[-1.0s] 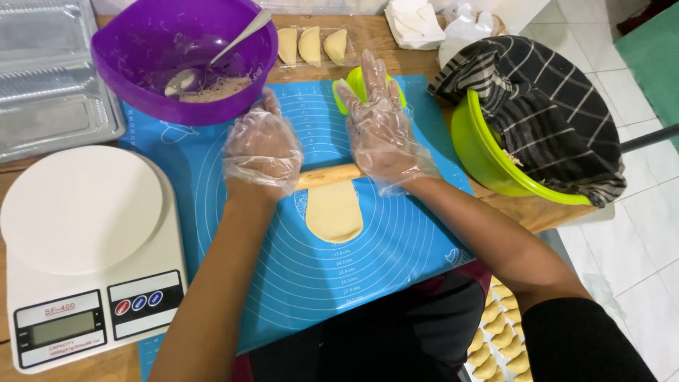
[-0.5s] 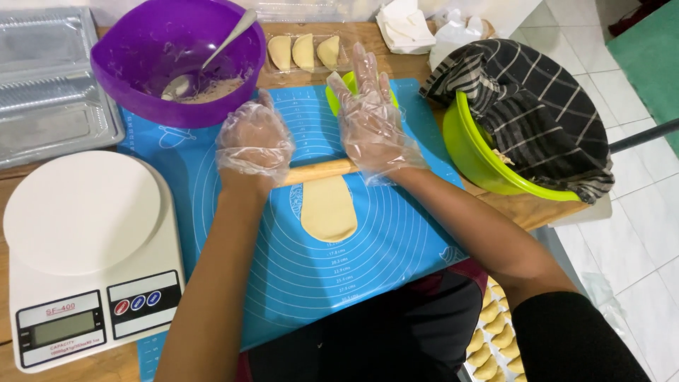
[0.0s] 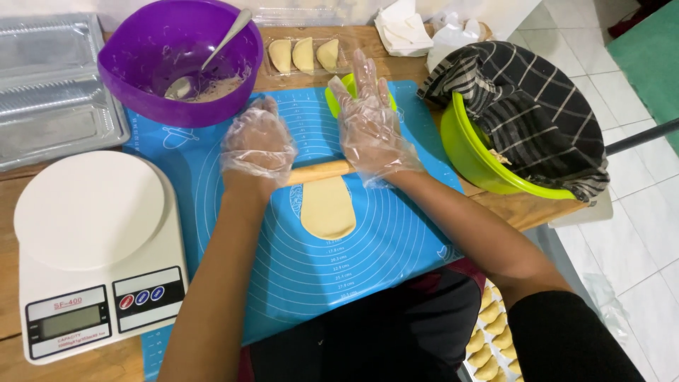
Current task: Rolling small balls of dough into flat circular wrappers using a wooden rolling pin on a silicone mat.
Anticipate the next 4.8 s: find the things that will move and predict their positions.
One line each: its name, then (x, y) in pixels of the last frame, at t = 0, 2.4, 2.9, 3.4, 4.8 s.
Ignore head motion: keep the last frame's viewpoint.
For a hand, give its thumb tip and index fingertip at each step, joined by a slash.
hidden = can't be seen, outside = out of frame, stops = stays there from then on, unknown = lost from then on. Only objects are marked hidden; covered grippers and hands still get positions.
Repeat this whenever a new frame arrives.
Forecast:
wooden rolling pin: (320, 171) (321, 161) (341, 180) (340, 191) (369, 223)
left hand: (274, 136)/(266, 100) (277, 125)/(274, 108) (269, 186)/(264, 147) (300, 147)/(278, 116) (295, 216)/(297, 194)
right hand: (351, 110)/(323, 80) (346, 98)/(329, 64) (359, 150)/(341, 110) (353, 132)/(383, 91) (393, 203)/(362, 172)

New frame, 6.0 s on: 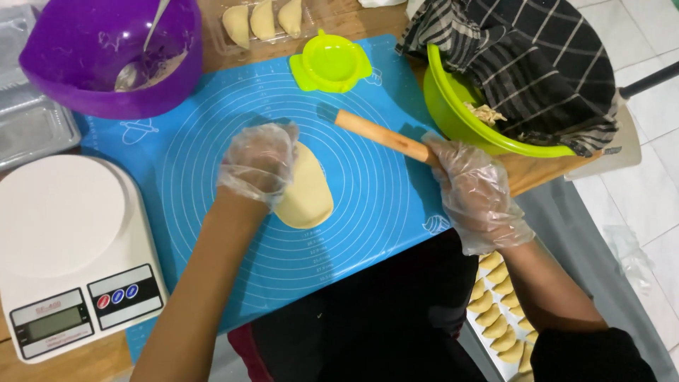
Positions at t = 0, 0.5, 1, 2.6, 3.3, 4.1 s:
wooden rolling pin: (412, 149) (406, 141) (409, 141) (409, 141) (407, 139) (334, 179)
flat piece of dough: (304, 187) (304, 188) (307, 198) (305, 180) (301, 176) (287, 160)
left hand: (282, 172)/(287, 156) (304, 148)/(294, 150) (287, 165)/(284, 164) (263, 176)/(263, 172) (324, 241)/(331, 195) (282, 171)/(259, 130)
right hand: (437, 166)/(426, 143) (420, 162)/(417, 128) (316, 209)/(317, 190) (311, 154)/(305, 145) (394, 141)/(392, 126) (311, 183)/(319, 177)

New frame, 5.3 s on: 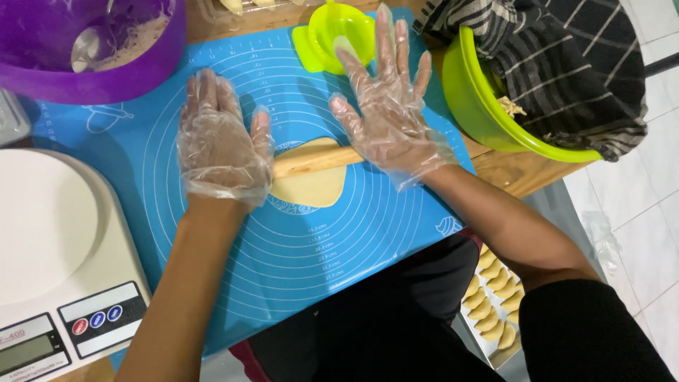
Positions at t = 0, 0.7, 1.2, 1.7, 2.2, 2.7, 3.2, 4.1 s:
wooden rolling pin: (324, 159) (317, 147) (317, 140) (314, 135) (311, 127) (312, 123) (313, 122) (330, 119)
left hand: (262, 112)/(219, 74) (245, 91)/(209, 63) (232, 74)/(201, 52) (224, 64)/(177, 59) (232, 60)/(210, 44) (193, 86)/(184, 55) (193, 62)/(184, 41) (280, 63)/(249, 28)
right hand: (332, 100)/(339, 41) (334, 71)/(341, 20) (336, 59)/(346, 9) (334, 48)/outside (331, 39)/outside (325, 26)/outside (329, 22)/outside (348, 47)/outside

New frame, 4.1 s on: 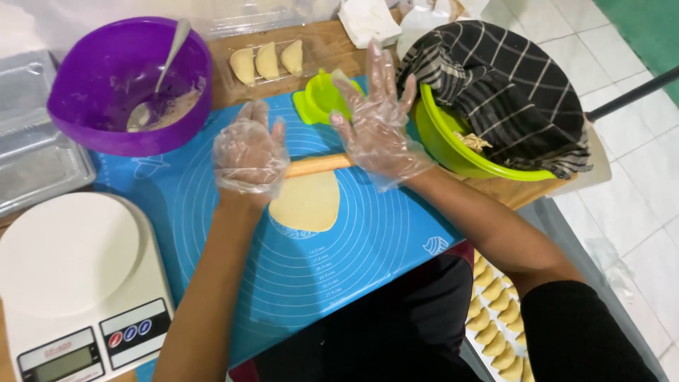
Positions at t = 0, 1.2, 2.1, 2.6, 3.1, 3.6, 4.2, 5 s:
wooden rolling pin: (319, 163) (323, 158) (323, 152) (329, 143) (367, 149) (370, 164) stops
flat piece of dough: (306, 197) (306, 197) (306, 197) (306, 197) (306, 197) (306, 200) (312, 202) (313, 236)
left hand: (281, 125)/(257, 103) (258, 119)/(251, 101) (239, 58)/(205, 44) (248, 121)/(219, 118) (269, 206)/(253, 207) (242, 206)/(229, 194) (286, 205)/(283, 202) (284, 224)/(280, 237)
right hand: (330, 111)/(333, 62) (333, 87)/(333, 52) (337, 86)/(337, 52) (334, 153)/(324, 133) (385, 169)/(387, 158) (325, 162)/(315, 155) (294, 167)/(298, 164) (332, 213)/(325, 211)

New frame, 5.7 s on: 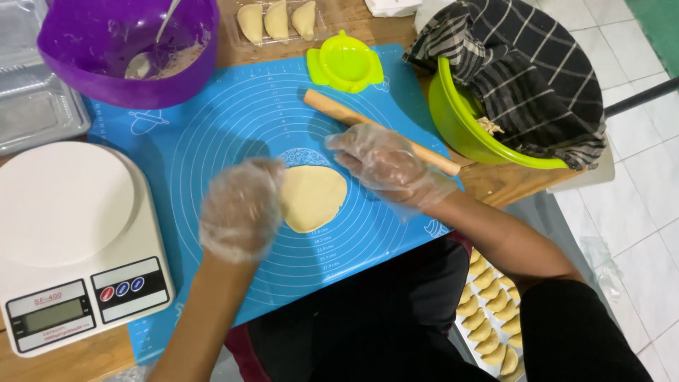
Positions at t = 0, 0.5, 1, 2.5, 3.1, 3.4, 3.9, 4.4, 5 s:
wooden rolling pin: (382, 133) (375, 132) (342, 190) (317, 167) (315, 163) (313, 155) (312, 152) (319, 151) (312, 140)
left hand: (268, 190)/(267, 186) (260, 173)/(247, 158) (297, 189)/(271, 154) (261, 128)/(231, 96) (253, 117)/(223, 88) (248, 110)/(220, 84) (244, 103)/(217, 76) (251, 101)/(220, 71) (260, 92)/(232, 66)
right hand: (337, 153)/(327, 143) (372, 144)/(368, 127) (329, 192)/(324, 166) (326, 111)/(333, 73) (325, 94)/(332, 59) (326, 88)/(332, 52) (324, 80)/(330, 48) (323, 81)/(326, 38) (311, 83)/(314, 55)

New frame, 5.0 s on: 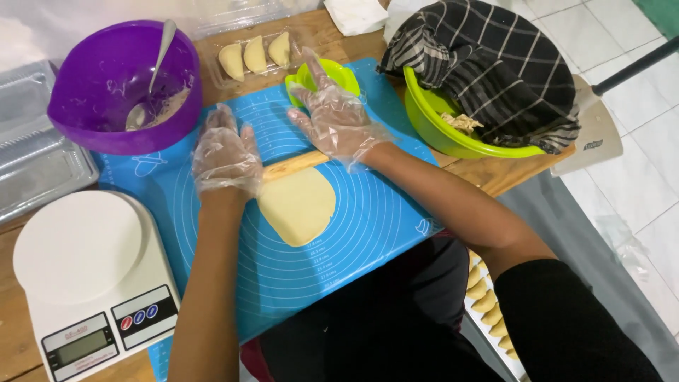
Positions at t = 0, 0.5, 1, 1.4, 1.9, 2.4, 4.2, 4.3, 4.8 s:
wooden rolling pin: (295, 163) (295, 167) (295, 160) (298, 173) (301, 183) (297, 176) (375, 135) (381, 140) (395, 141)
left hand: (246, 126)/(220, 106) (251, 133)/(225, 113) (251, 127)/(229, 109) (261, 148)/(233, 123) (268, 164)/(239, 139) (263, 151)/(236, 126) (263, 189)/(254, 172) (270, 190)/(263, 175) (258, 186)/(254, 176)
right hand: (289, 112)/(291, 85) (291, 120)/(292, 87) (281, 111)/(279, 66) (294, 133)/(286, 99) (299, 150)/(299, 117) (289, 141)/(291, 113) (388, 149)/(369, 127) (392, 154)/(374, 129) (362, 140)/(364, 139)

